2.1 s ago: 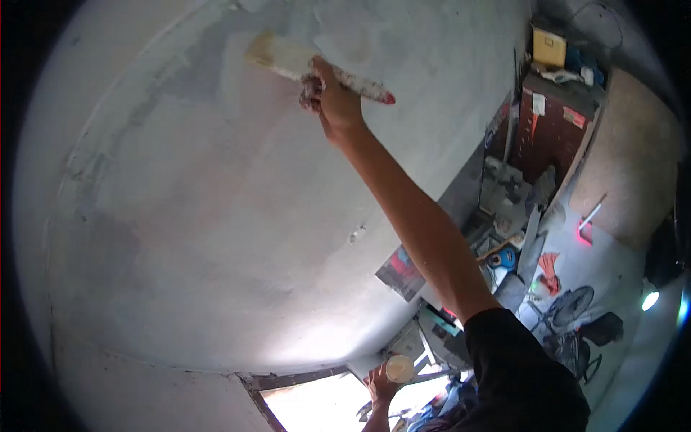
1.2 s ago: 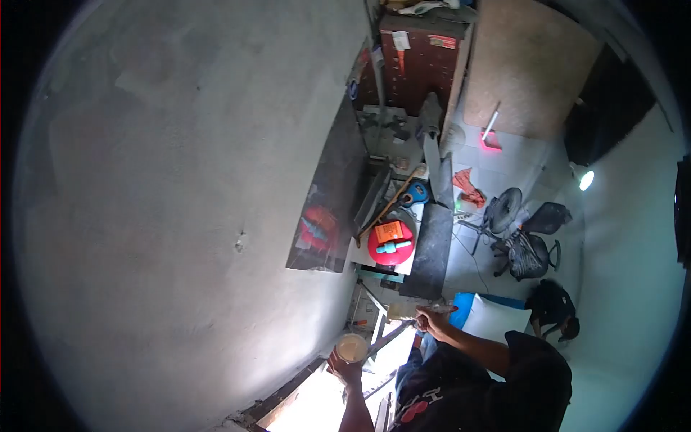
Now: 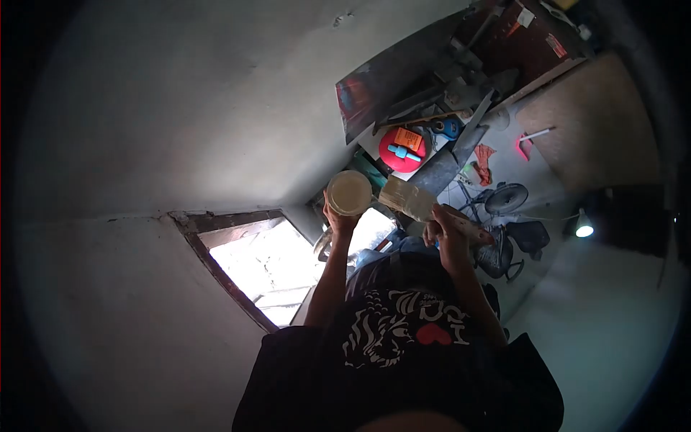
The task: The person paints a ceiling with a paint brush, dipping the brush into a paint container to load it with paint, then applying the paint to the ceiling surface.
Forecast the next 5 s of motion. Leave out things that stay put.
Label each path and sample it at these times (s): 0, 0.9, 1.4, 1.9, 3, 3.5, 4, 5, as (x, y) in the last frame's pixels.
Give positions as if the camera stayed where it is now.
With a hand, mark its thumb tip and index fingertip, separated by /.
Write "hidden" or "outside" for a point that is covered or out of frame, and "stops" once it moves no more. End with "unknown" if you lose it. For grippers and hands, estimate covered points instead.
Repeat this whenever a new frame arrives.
wide paint brush with red-tipped handle: (432, 210) (413, 248) (403, 241) (394, 242) (422, 228) (458, 230) (482, 244) (473, 239)
small plastic paint cup: (349, 193) (360, 234) (357, 240) (362, 234) (366, 218) hidden hidden hidden
left hand: (365, 201)/(344, 185) (377, 233)/(343, 215) (368, 235)/(333, 225) (365, 224)/(339, 212) (395, 215)/(356, 192) unknown
right hand: (437, 207)/(432, 222) (413, 245)/(420, 268) (407, 252)/(393, 240) (389, 245)/(403, 247) (432, 248)/(438, 238) (460, 252)/(468, 253) (475, 248)/(475, 247) (478, 241)/(477, 251)

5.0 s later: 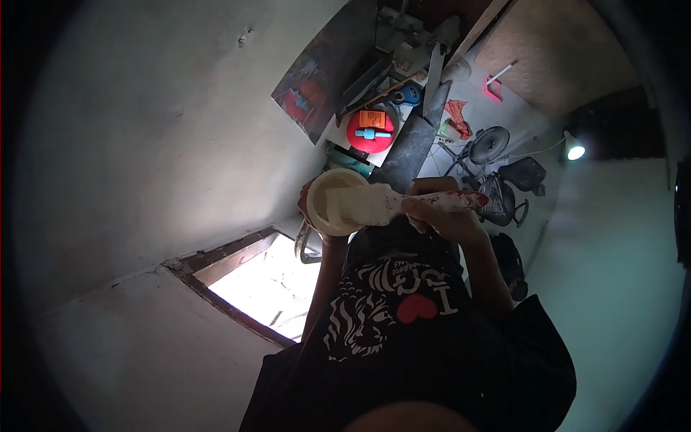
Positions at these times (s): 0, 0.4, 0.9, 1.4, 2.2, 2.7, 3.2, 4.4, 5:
wide paint brush with red-tipped handle: (402, 203) (395, 203) (402, 203) (400, 195) (398, 188) (399, 190) (403, 189) (405, 185) (397, 182)
small plastic paint cup: hidden hidden (341, 203) (344, 199) (338, 194) (341, 194) (341, 195) (349, 190) (339, 190)
right hand: (405, 203)/(413, 214) (398, 195)/(403, 212) (406, 195)/(403, 213) (402, 186)/(403, 204) (398, 180)/(401, 200) (397, 183)/(398, 199) (399, 182)/(399, 199) (406, 176)/(411, 199) (395, 175)/(398, 195)

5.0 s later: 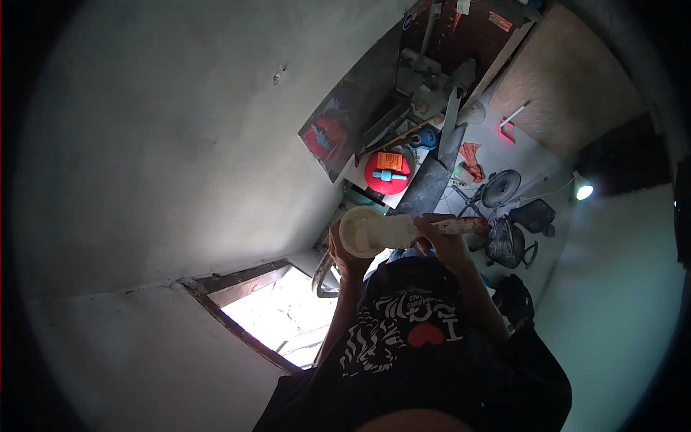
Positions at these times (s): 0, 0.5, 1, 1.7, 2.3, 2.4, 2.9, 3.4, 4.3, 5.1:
wide paint brush with red-tipped handle: (417, 229) (414, 226) (416, 224) (416, 161) (393, 40) (378, 27) outside hidden hidden outside
small plastic paint cup: (363, 232) (362, 231) (362, 230) (354, 163) (297, 63) (280, 58) (180, 130) (305, 307) (296, 307) (300, 313)
left hand: (379, 236)/(349, 218) (380, 236)/(350, 219) (376, 233)/(348, 217) (377, 167)/(348, 147) (338, 72)/(294, 54) (319, 61)/(274, 48) (217, 109)/(182, 121) (305, 273)/(266, 290) (306, 301)/(285, 294) (302, 314)/(293, 297)
right hand: (415, 223)/(417, 240) (415, 219)/(415, 236) (415, 217)/(413, 231) (427, 158)/(417, 168) (404, 35)/(396, 57) (387, 20)/(379, 43) outside unknown

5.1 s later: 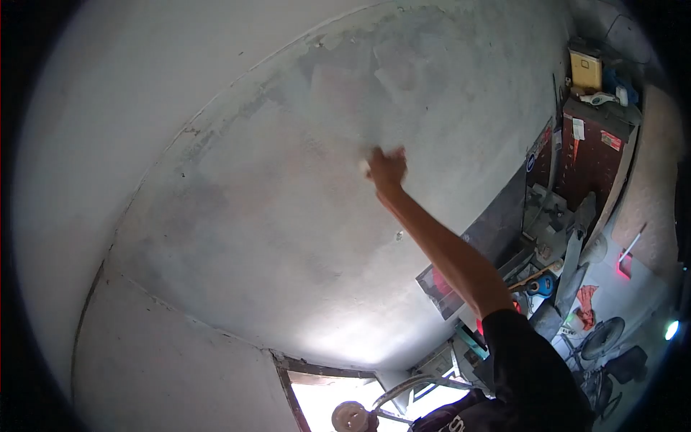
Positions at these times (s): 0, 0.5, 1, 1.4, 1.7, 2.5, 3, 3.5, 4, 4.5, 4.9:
wide paint brush with red-tipped handle: (378, 161) (378, 179) (364, 178) (333, 144) (397, 237) (340, 194) (397, 251) (328, 161) (418, 262) (494, 361) (502, 379)
small plastic paint cup: (350, 417) (353, 419) (347, 416) (347, 421) (348, 420) outside outside (347, 428) (356, 410) (379, 375) (394, 366)
left hand: (351, 419)/(352, 405) (355, 418)/(358, 407) (343, 416)/(345, 408) (349, 414)/(349, 407) (355, 425)/(356, 420) (329, 427)/(326, 425) (343, 427)/(330, 426) (354, 403)/(330, 405) (377, 404)/(350, 403) (398, 374)/(384, 374) (408, 369)/(394, 365)
right hand: (379, 147)/(383, 152) (380, 175)/(379, 192) (374, 167)/(363, 174) (338, 146)/(337, 160) (396, 236)/(396, 248) (341, 193)/(339, 205) (395, 244)/(395, 251) (329, 159)/(325, 173) (415, 258)/(412, 269) (498, 358)/(488, 365) (507, 377)/(495, 382)

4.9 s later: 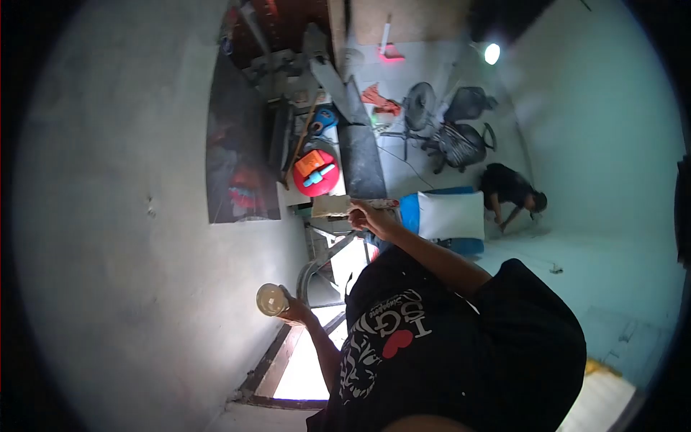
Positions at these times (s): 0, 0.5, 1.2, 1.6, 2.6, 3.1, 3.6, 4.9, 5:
wide paint brush with red-tipped handle: (352, 205) (369, 209) (339, 180) (316, 180) (136, 184) (53, 197) (122, 192) (206, 179) (195, 182)
right hand: (354, 199)/(350, 214) (371, 202)/(364, 216) (339, 174)/(337, 188) (316, 175)/(315, 192) (129, 178)/(134, 188) (54, 191)/(57, 200) (116, 183)/(119, 192) (201, 176)/(206, 189) (191, 179)/(196, 192)

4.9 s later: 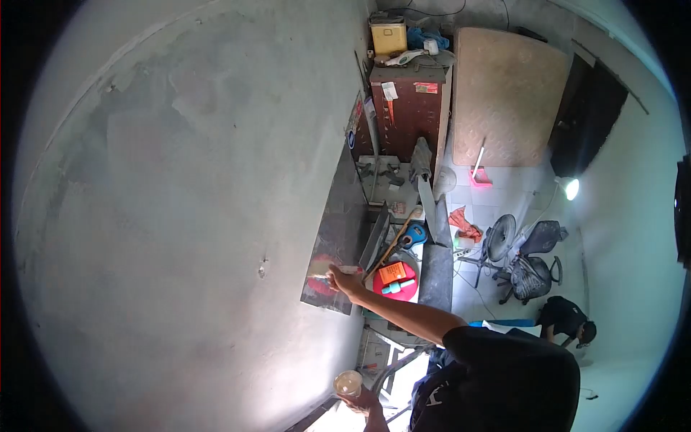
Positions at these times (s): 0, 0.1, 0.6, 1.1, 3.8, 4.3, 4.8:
wide paint brush with red-tipped handle: (333, 269) (323, 268) (237, 242) (186, 197) (168, 124) (280, 231) (175, 145)
right hand: (329, 265)/(330, 278) (319, 264)/(320, 277) (233, 233)/(235, 239) (192, 190)/(189, 199) (165, 122)/(166, 132) (278, 226)/(279, 236) (173, 139)/(174, 147)

